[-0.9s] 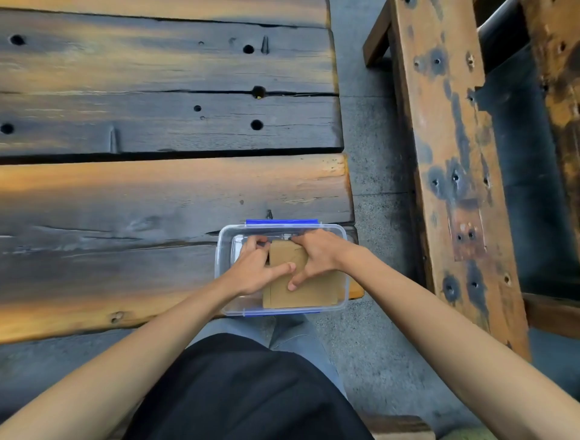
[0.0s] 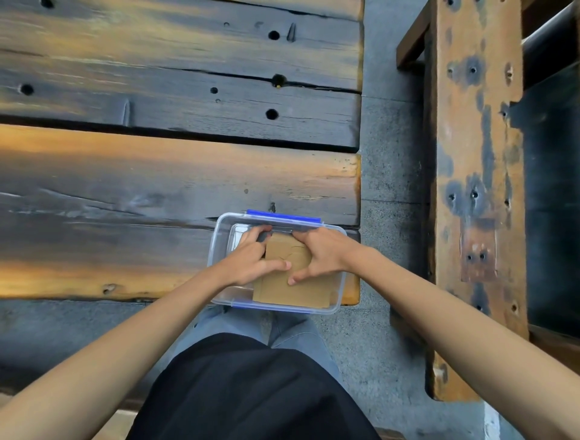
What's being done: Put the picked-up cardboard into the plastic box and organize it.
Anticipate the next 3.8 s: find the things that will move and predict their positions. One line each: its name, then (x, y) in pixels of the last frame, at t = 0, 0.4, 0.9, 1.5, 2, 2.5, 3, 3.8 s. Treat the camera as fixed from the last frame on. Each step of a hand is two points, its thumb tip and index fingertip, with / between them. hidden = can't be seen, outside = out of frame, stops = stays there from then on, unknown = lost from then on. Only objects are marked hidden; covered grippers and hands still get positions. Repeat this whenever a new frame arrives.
left hand: (289, 264)/(281, 252) (288, 267)/(279, 255) (294, 258)/(278, 253) (294, 260)/(274, 236) (291, 267)/(270, 230) (297, 271)/(275, 251) (292, 271)/(274, 252) (286, 261)/(266, 253)
right hand: (288, 283)/(298, 248) (287, 283)/(313, 256) (283, 284)/(300, 245) (283, 284)/(300, 247) (282, 286)/(300, 247) (297, 292)/(315, 259) (303, 292)/(314, 257) (304, 278)/(309, 241)

